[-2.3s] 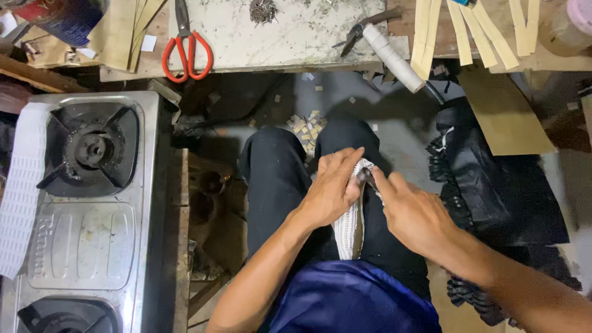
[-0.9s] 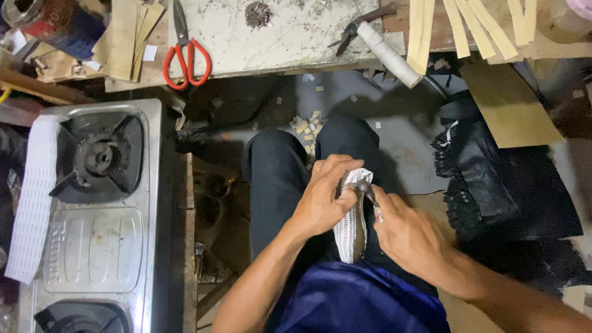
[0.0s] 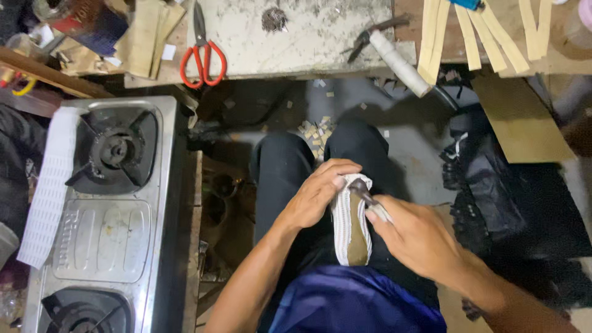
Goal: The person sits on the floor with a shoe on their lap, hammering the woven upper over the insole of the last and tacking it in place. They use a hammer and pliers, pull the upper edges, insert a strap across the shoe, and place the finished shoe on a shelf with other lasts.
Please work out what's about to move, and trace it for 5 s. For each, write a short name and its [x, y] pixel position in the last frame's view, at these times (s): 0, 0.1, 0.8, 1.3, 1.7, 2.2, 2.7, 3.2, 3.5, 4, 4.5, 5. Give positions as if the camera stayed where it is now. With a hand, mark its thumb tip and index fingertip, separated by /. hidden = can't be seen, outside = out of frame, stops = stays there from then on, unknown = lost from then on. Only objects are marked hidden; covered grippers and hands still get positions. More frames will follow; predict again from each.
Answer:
white woven shoe on a last: [352, 220] [349, 215] [335, 212] [293, 178] [302, 185] [297, 187] [303, 191] [301, 190] [300, 191] [301, 193] [301, 193] [304, 190]
pliers with white-wrapped handles: [373, 204] [400, 229] [360, 211] [322, 203] [334, 201] [305, 204] [317, 231] [306, 216] [308, 220] [309, 230] [311, 238] [307, 225]
left hand: [340, 180]/[354, 168] [330, 168]/[347, 164] [313, 167]/[328, 166] [277, 182]/[277, 167] [297, 196]/[298, 180] [278, 199]/[273, 177] [282, 207]/[283, 183] [283, 205]/[285, 187] [286, 206]/[288, 189] [289, 209]/[291, 196] [280, 207]/[283, 196] [272, 205]/[277, 193]
right hand: [376, 219]/[378, 208] [386, 229]/[384, 215] [351, 213]/[360, 217] [318, 207]/[317, 213] [347, 218]/[329, 188] [314, 218]/[304, 185] [319, 227]/[306, 230] [318, 230]/[308, 198] [316, 234]/[310, 205] [310, 237]/[307, 221] [306, 240]/[300, 243] [315, 236]/[314, 229]

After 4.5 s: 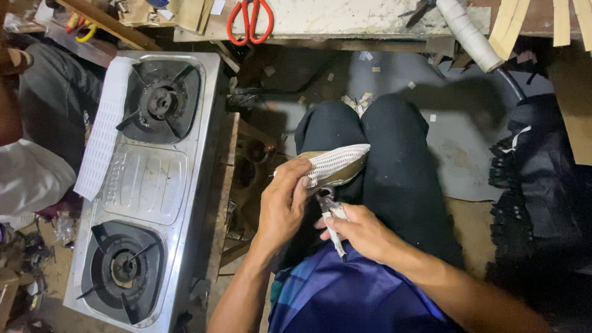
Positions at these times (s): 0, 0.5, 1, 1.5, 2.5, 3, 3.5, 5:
white woven shoe on a last: [328, 166] [332, 164] [360, 151] [357, 152] [355, 157] [355, 157] [355, 158] [358, 150]
pliers with white-wrapped handles: [332, 216] [330, 202] [387, 226] stops
left hand: [304, 178]/[309, 167] [296, 176]/[302, 165] [319, 153]/[327, 144] [319, 154]/[327, 146] [322, 159]/[329, 150] [320, 160]/[328, 149] [324, 160]/[329, 149] [318, 151]/[323, 143]
right hand: [327, 218]/[320, 221] [337, 214]/[337, 208] [340, 166]/[339, 151] [331, 162]/[324, 154] [324, 181]/[313, 168] [329, 169]/[325, 160] [331, 177]/[327, 168] [459, 69]/[481, 32]

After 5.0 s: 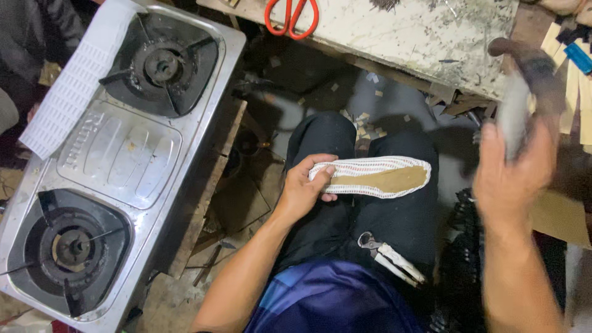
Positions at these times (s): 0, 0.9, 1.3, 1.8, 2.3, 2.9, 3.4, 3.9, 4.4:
hammer with white-wrapped handle: [518, 104] [378, 221] [420, 284] [358, 223] [426, 267] [369, 202] [370, 204] [411, 240] [371, 203]
left hand: [331, 168]/[336, 160] [332, 181]/[335, 159] [336, 197]/[333, 159] [335, 193]/[333, 153] [339, 195]/[331, 153] [339, 195]/[331, 155] [332, 178]/[334, 150] [345, 181]/[339, 143] [343, 181]/[336, 144]
right hand: [494, 137]/[528, 113] [367, 233]/[373, 204] [381, 260]/[384, 253] [358, 236]/[364, 206] [369, 249]/[371, 233] [367, 224]/[376, 207] [356, 215]/[365, 189] [375, 233]/[382, 204] [371, 217]/[383, 192]

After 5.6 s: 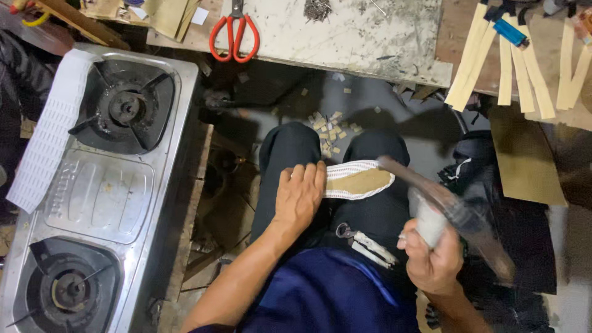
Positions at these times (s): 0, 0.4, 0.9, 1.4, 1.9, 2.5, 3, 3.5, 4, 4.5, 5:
white woven shoe on a last: [344, 180] [343, 181] [327, 154] [265, 142] [266, 122] [276, 126] [281, 134] [319, 141] [340, 191] [347, 221] [362, 203]
pliers with white-wrapped handles: [366, 245] [366, 245] [366, 245] [366, 245] [355, 233] [325, 214] [340, 210] [356, 50] [373, 39] [368, 52] [368, 52]
hammer with white-wrapped handle: [433, 215] [471, 226] [456, 134] [439, 76] [443, 95] stops
left hand: [318, 182]/[320, 163] [317, 185]/[321, 164] [322, 196]/[312, 157] [244, 149]/[286, 150] [250, 120]/[281, 118] [278, 142]/[294, 134] [275, 141]/[302, 140] [302, 181]/[290, 138] [314, 206]/[316, 183] [326, 246]/[338, 205] [370, 227]/[350, 181]
right hand: [404, 228]/[408, 216] [438, 233]/[445, 209] [445, 153]/[470, 135] [423, 120]/[435, 95] [359, 241]/[360, 218] [333, 228]/[315, 211] [330, 215]/[328, 208] [364, 58]/[360, 31] [364, 50]/[374, 29] [514, 94]/[526, 81] [568, 87]/[569, 86]

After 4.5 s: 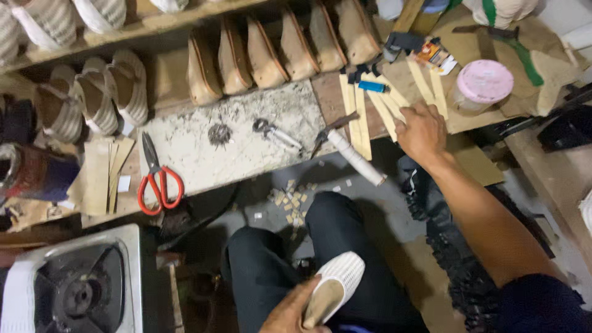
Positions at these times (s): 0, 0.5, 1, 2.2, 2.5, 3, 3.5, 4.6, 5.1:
white woven shoe on a last: [331, 289] [336, 265] [356, 271] [358, 275] [358, 275] [358, 275] [358, 275] outside outside
white buckle strap with tan backing: [423, 86] [423, 88] [422, 123] [370, 266] [363, 267] [365, 278] [359, 282] outside outside
left hand: [324, 327]/[316, 278] [352, 287]/[317, 248] [380, 303]/[332, 247] [340, 302]/[347, 290] [319, 280]/[325, 276] [334, 292]/[338, 297] [339, 293]/[339, 299] outside outside
right hand: [398, 122]/[400, 110] [431, 100]/[432, 98] [425, 161]/[428, 140] [393, 242]/[386, 237] [400, 252]/[393, 245] [395, 281]/[391, 281] [383, 286]/[383, 286] outside outside

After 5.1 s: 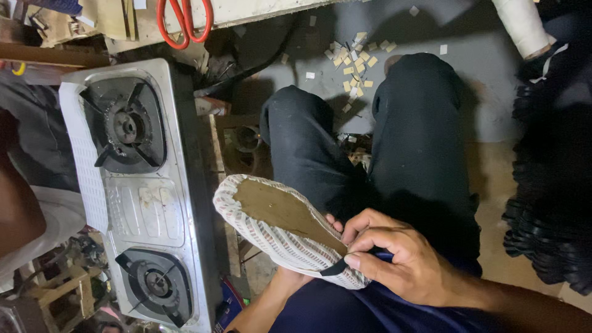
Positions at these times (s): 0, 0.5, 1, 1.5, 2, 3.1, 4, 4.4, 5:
white woven shoe on a last: [289, 229] [284, 247] [327, 173] [414, 147] [404, 141] [321, 128] [322, 133] [328, 134] [337, 134]
hammer with white-wrapped handle: [518, 17] [518, 17] [518, 17] [518, 17] [518, 17] [518, 17] [518, 17] outside [378, 251]
white buckle strap with tan backing: [319, 273] [340, 283] [322, 218] [408, 168] [392, 171] [308, 151] [312, 151] [313, 145] [318, 145]
left hand: [299, 225]/[323, 218] [294, 233]/[313, 221] [305, 181]/[319, 174] [374, 173]/[370, 178] [367, 179]/[364, 139] [328, 157]/[311, 117] [324, 162]/[309, 124] [327, 158]/[311, 115] [331, 158]/[312, 116]
right hand: [351, 261]/[350, 259] [357, 274]/[364, 257] [380, 201]/[377, 191] [431, 156]/[408, 139] [414, 159]/[406, 142] [316, 152]/[314, 147] [380, 72]/[391, 26] outside [389, 215]/[389, 200]

